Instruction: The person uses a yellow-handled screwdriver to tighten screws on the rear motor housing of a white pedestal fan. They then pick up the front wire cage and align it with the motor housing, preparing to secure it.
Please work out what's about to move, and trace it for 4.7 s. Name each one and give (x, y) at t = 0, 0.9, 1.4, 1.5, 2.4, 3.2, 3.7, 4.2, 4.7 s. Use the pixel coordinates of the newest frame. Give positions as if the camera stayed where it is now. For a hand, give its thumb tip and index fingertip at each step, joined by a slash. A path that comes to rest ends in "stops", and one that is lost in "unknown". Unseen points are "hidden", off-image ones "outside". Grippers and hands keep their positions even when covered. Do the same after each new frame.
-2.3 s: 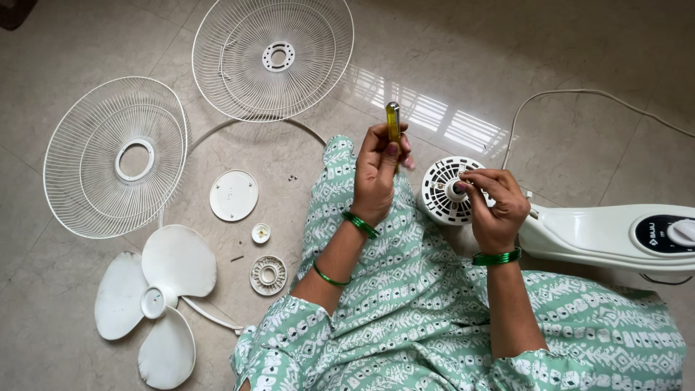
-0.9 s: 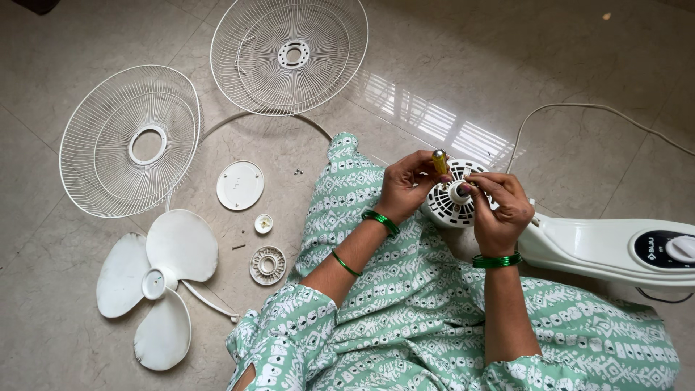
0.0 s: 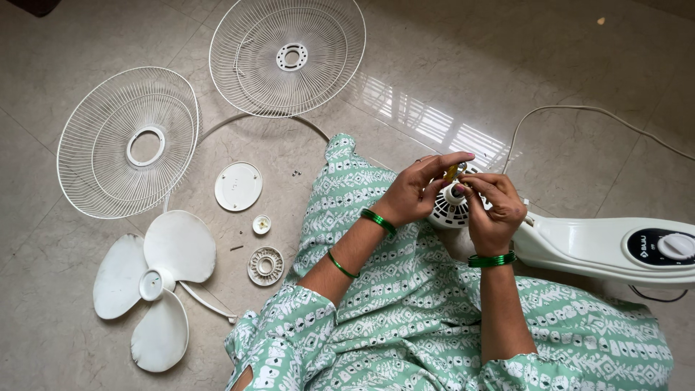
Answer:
yellow-handled screwdriver: (451, 175) (458, 171) (449, 173) (449, 172) (455, 166) (454, 187) (459, 191) (465, 193) (477, 192)
left hand: (444, 183)/(473, 152) (446, 181)/(470, 161) (461, 183)/(470, 162) (463, 178)/(475, 158) (459, 173)/(477, 158) (443, 181)/(456, 161) (461, 196)/(463, 173) (465, 201)/(470, 177) (466, 196)/(487, 176)
right hand: (463, 184)/(463, 175) (463, 184)/(464, 175) (466, 185)/(467, 175) (464, 185)/(467, 176) (468, 184)/(470, 174) (477, 178)/(484, 172) (472, 180)/(479, 173) (473, 180)/(477, 174) (478, 184)/(477, 174)

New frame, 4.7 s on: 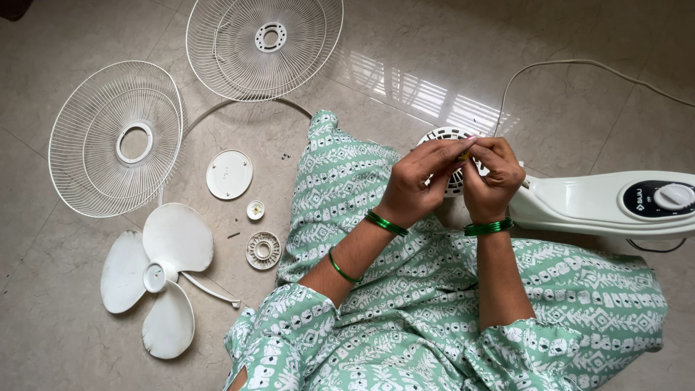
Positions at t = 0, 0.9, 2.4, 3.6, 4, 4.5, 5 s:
yellow-handled screwdriver: (464, 159) (464, 160) (457, 163) (430, 139) (435, 146) (440, 144) (432, 148)
left hand: (453, 165)/(472, 141) (459, 163)/(473, 148) (445, 167)/(474, 142) (427, 133)/(441, 117) (429, 140)/(450, 121) (435, 146)/(456, 126) (433, 148)/(458, 127)
right hand: (467, 151)/(464, 141) (461, 153)/(460, 141) (465, 152)/(464, 140) (453, 153)/(457, 143) stops

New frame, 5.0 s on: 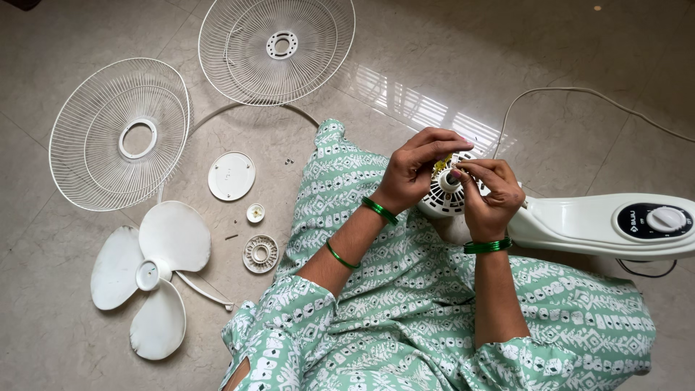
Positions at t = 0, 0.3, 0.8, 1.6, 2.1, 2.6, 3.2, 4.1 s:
yellow-handled screwdriver: (441, 164) (444, 166) (439, 165) (446, 164) (441, 158) (438, 175) (449, 186) (450, 181)
left hand: (442, 164)/(468, 146) (450, 162)/(470, 142) (439, 163)/(467, 139) (444, 167)/(469, 144) (444, 164)/(454, 140) (445, 179)/(438, 159) (451, 193)/(461, 175) (455, 186)/(466, 174)

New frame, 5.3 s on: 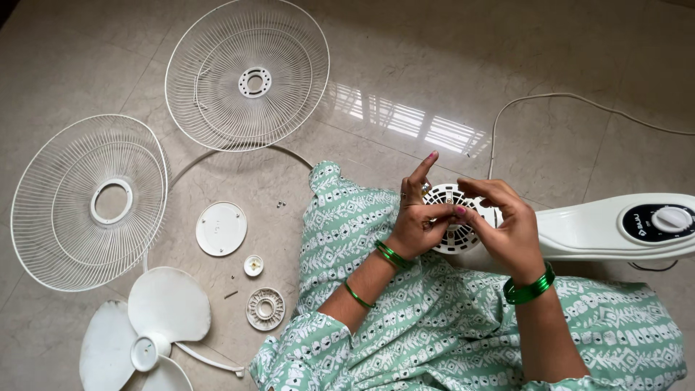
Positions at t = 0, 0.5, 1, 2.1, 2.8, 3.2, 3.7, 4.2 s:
yellow-handled screwdriver: (426, 190) (431, 191) (495, 228) (470, 231) (469, 220) (471, 224) (467, 221) (520, 250)
white fan body with motor housing: (561, 230) (555, 218) (553, 208) (548, 217) (544, 213) (545, 211) (548, 212) (557, 211)
left hand: (453, 218)/(459, 213) (458, 223)/(452, 218) (455, 247)/(462, 245) (456, 249)/(460, 250) (454, 248)/(459, 245) (451, 246)/(460, 245) stops
right hand: (462, 210)/(463, 182) (437, 197)/(435, 181) (518, 246)/(532, 222) (481, 250)/(486, 228) (489, 238)/(481, 197) (490, 248)/(484, 216) (490, 249)/(479, 220) (538, 275)/(550, 252)

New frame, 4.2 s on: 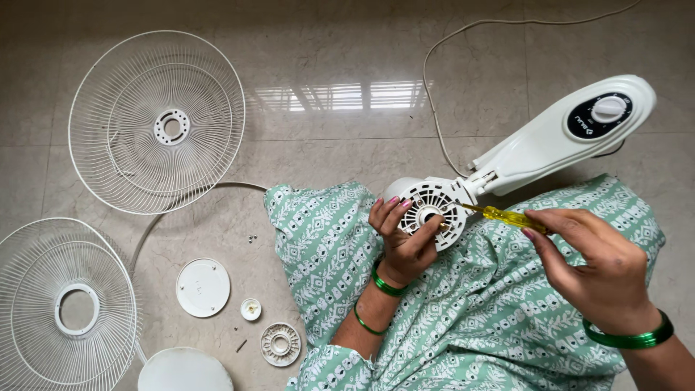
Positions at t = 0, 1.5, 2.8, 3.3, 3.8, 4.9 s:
yellow-handled screwdriver: (502, 215) (482, 223) (479, 215) (480, 218) (478, 214) (477, 212)
right hand: (528, 233)/(531, 208) (488, 240)/(500, 220) (496, 242)/(489, 217) (509, 245)/(487, 223) (495, 239)/(483, 213) (501, 232)/(486, 207)

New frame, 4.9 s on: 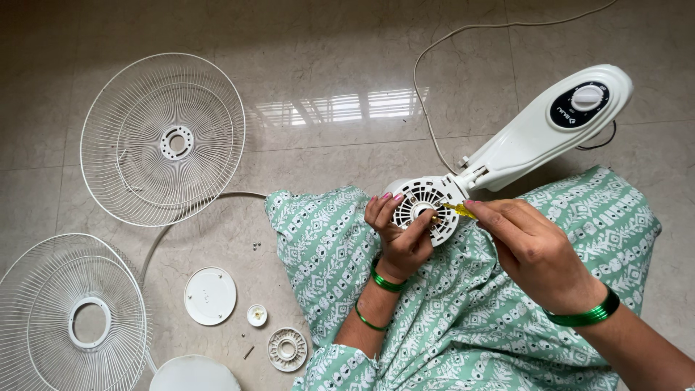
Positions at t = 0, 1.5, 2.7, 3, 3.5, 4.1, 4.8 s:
yellow-handled screwdriver: (464, 210) (448, 182) (450, 183) (446, 186) (450, 182) (442, 181) (445, 187)
white fan body with motor housing: (508, 148) (533, 178) (533, 174) stops
left hand: (422, 221)/(435, 213) (419, 197)/(428, 191) (424, 195)/(427, 188) stops
right hand: (488, 228)/(471, 204) (454, 172)/(457, 155) (449, 179)/(446, 162) (446, 181)/(449, 165) (455, 174)/(454, 157) (440, 176)/(439, 155) (455, 181)/(444, 165)

